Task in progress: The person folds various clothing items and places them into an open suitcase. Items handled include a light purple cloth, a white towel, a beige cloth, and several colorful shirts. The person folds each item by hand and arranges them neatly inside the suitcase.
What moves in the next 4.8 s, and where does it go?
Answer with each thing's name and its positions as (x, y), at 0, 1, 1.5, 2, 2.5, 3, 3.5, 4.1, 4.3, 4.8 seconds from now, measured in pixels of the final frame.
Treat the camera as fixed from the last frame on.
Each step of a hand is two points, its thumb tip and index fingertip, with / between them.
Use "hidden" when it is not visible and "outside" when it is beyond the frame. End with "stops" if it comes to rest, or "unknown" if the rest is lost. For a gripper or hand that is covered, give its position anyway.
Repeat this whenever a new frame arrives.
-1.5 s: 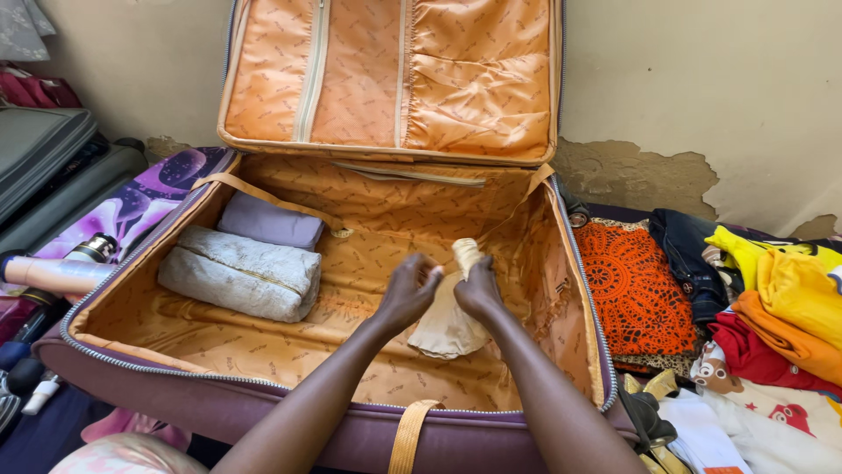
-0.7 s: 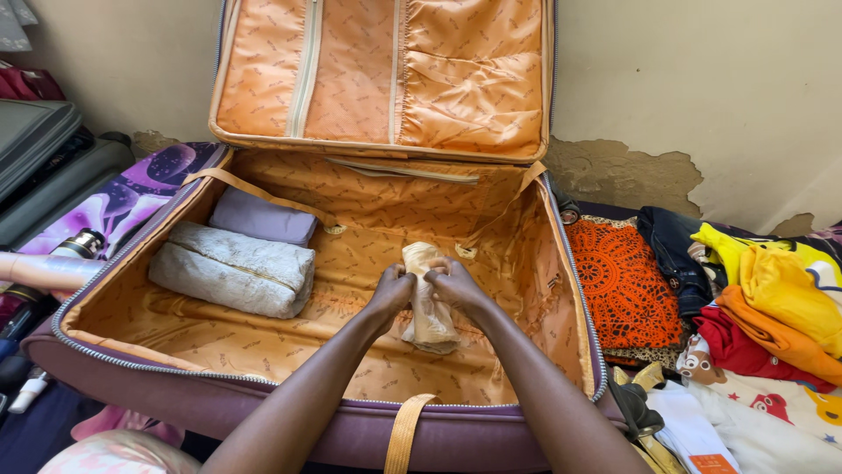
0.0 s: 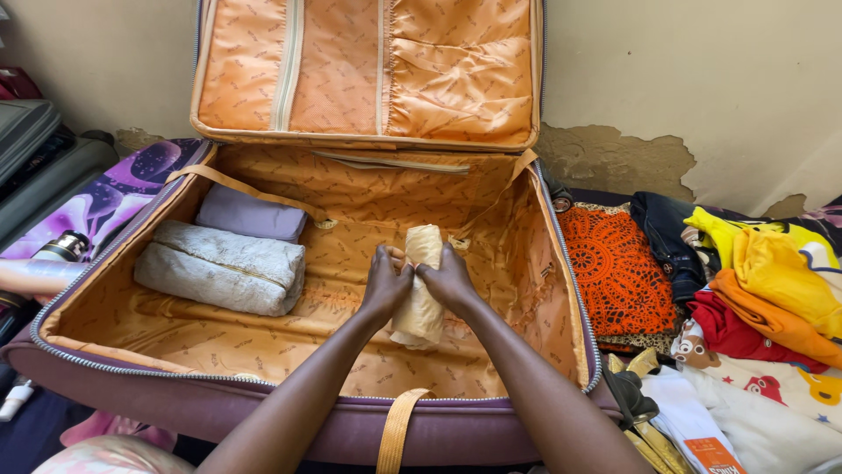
beige cloth: (421, 287) (426, 275) (438, 262) (438, 225) (434, 217) (459, 215) (464, 227) (467, 230) (472, 232) (489, 246)
left hand: (410, 265)/(401, 259) (424, 257)/(431, 264) (438, 260)/(428, 275) (390, 224)/(397, 233) (388, 212)/(393, 223) (431, 213)/(420, 217) (439, 225)/(431, 230) (447, 247)/(452, 224) (447, 262)/(445, 235) (454, 250)/(450, 217)
right hand: (417, 264)/(430, 252) (419, 239)/(423, 254) (438, 236)/(449, 239) (469, 212)/(469, 213) (463, 215)/(469, 208) (480, 215)/(492, 211) (502, 235)/(498, 229) (483, 254)/(487, 225) (478, 267)/(483, 231) (453, 254)/(464, 226)

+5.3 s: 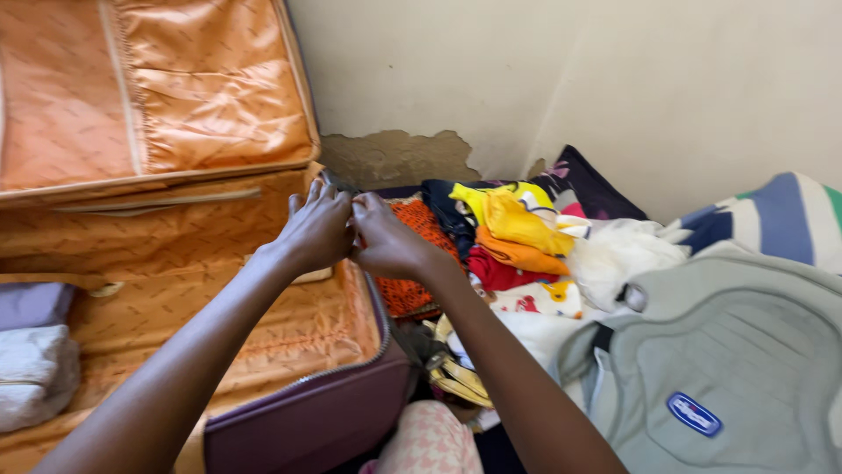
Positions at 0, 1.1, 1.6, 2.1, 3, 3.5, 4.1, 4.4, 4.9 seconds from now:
yellow shirt with white collar: (524, 224) (524, 224) (519, 216) (516, 209) (308, 227) (288, 249) (295, 264) stops
left hand: (349, 236)/(346, 209) (438, 276)/(434, 259) (440, 273)/(436, 263) (441, 276)/(437, 265) (271, 198)/(307, 198) (256, 237)/(267, 227) (262, 239)/(288, 236) (258, 239)/(286, 236) (270, 247)/(289, 249)
right hand: (350, 254)/(347, 213) (489, 241)/(494, 228) (500, 246)/(525, 213) (518, 226)/(534, 212) (347, 236)/(330, 222) (318, 224)/(323, 220) (289, 221)/(304, 232) (269, 241)/(314, 230) (293, 234)/(315, 231)

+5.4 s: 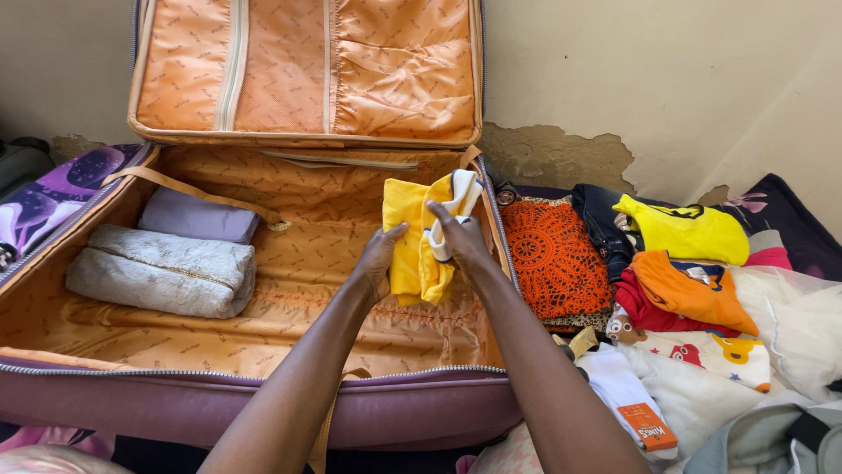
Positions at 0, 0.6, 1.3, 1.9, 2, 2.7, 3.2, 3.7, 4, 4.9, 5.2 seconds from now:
yellow shirt with white collar: (424, 237) (423, 232) (433, 250) (428, 242) (434, 235) (432, 223) (427, 242) (419, 250) (421, 253) (419, 248) (412, 257)
left hand: (407, 222)/(421, 220) (395, 211)/(400, 210) (408, 225)/(428, 241) (413, 243)/(416, 235) (405, 228)/(428, 227) (391, 212)/(408, 202) (396, 238)/(373, 228) (387, 253)/(375, 243) (390, 236)/(387, 252) (405, 240)/(384, 233) (412, 238)/(393, 239)
right hand: (435, 211)/(446, 219) (470, 191)/(445, 193) (444, 217)/(432, 224) (440, 206)/(422, 208) (446, 200)/(429, 197) (459, 192)/(437, 188) (451, 208)/(436, 210) (424, 221)/(414, 230) (429, 220)/(418, 230) (434, 230)/(437, 218) (408, 218)/(425, 207)

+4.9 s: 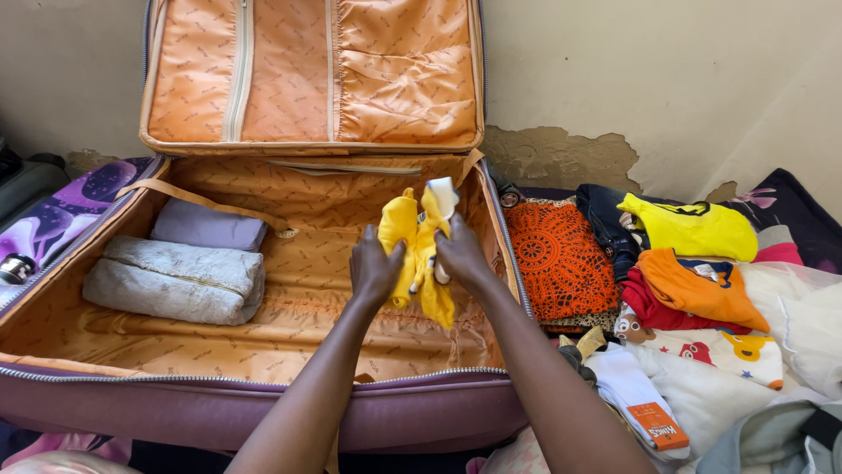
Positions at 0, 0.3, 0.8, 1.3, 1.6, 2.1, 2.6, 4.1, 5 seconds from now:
yellow shirt with white collar: (420, 250) (413, 259) (393, 248) (408, 264) (417, 271) (406, 246) (393, 251) (422, 261) (421, 260)
left hand: (405, 242)/(385, 236) (413, 240)/(395, 242) (365, 221)/(381, 228) (399, 222)/(419, 229) (408, 285)/(415, 285) (367, 244)/(364, 236) (347, 238)/(352, 248) (390, 246)/(369, 246) (413, 275)/(417, 251)
right hand: (434, 232)/(438, 220) (407, 220)/(425, 209) (411, 216)/(404, 214) (422, 215)/(434, 214) (429, 222)/(443, 216) (439, 224)/(442, 231) (425, 228)/(433, 222) (445, 256)/(458, 242) (412, 284)/(431, 261)

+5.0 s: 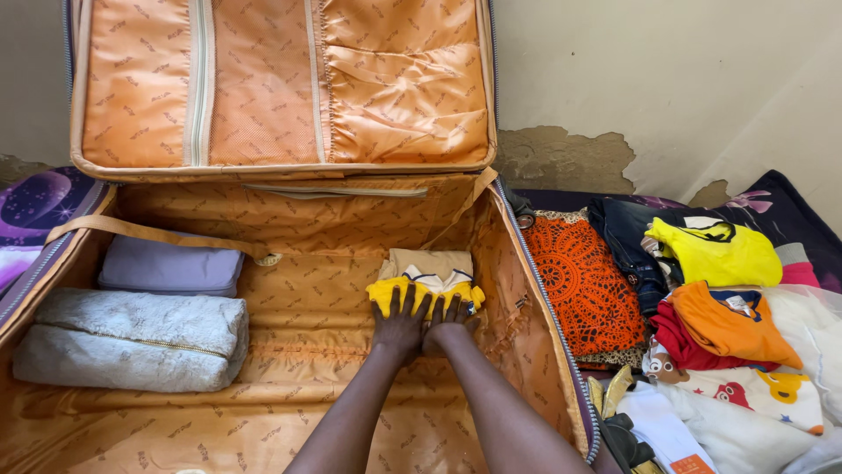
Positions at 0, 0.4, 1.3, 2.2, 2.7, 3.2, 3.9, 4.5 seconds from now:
yellow shirt with white collar: (424, 292) (421, 294) (411, 310) stops
orange shirt with navy collar: (730, 324) (730, 324) (730, 324) (730, 324) (730, 324) (723, 325) (688, 317) (691, 300)
left hand: (428, 325)/(428, 294) (422, 326)/(420, 288) (594, 329)/(601, 260) (709, 357)/(715, 300) (712, 369)/(724, 310) (711, 369)/(719, 309) (695, 278)/(722, 287) (731, 309)/(710, 291)
right hand: (422, 330)/(440, 299) (426, 339)/(438, 291) (668, 369)/(723, 284) (736, 394)/(783, 339) (729, 384)/(766, 338) (756, 374)/(754, 335) (739, 392)/(763, 340) (824, 366)/(821, 338)

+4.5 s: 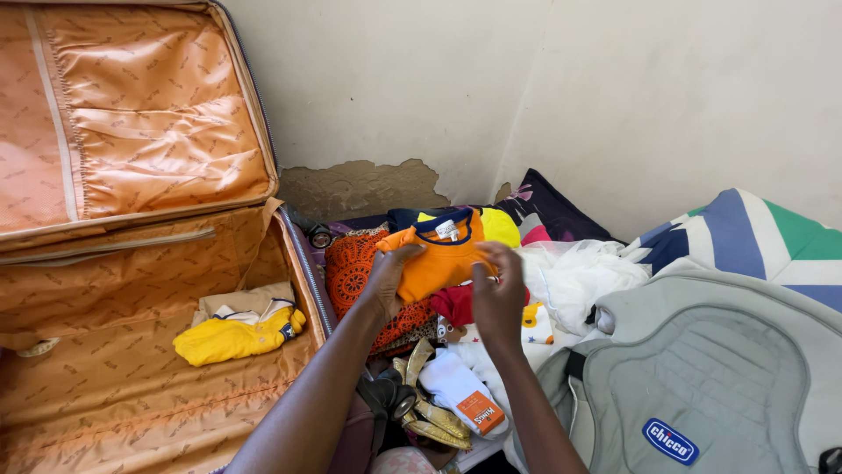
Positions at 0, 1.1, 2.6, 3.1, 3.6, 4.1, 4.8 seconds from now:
orange shirt with navy collar: (437, 255) (435, 270) (427, 280) (446, 275) (441, 250) (423, 237) (446, 259)
left hand: (420, 246)/(419, 239) (439, 253)/(434, 241) (409, 237)/(387, 241) (445, 245)/(431, 239) (445, 253)/(419, 250) (421, 225)/(445, 235) (427, 230)/(453, 251)
right hand: (475, 269)/(481, 253) (466, 252)/(443, 248) (449, 262)/(422, 258) (477, 247)/(439, 241) (450, 245)/(454, 232) (432, 236)/(453, 217) (482, 227)/(478, 230)

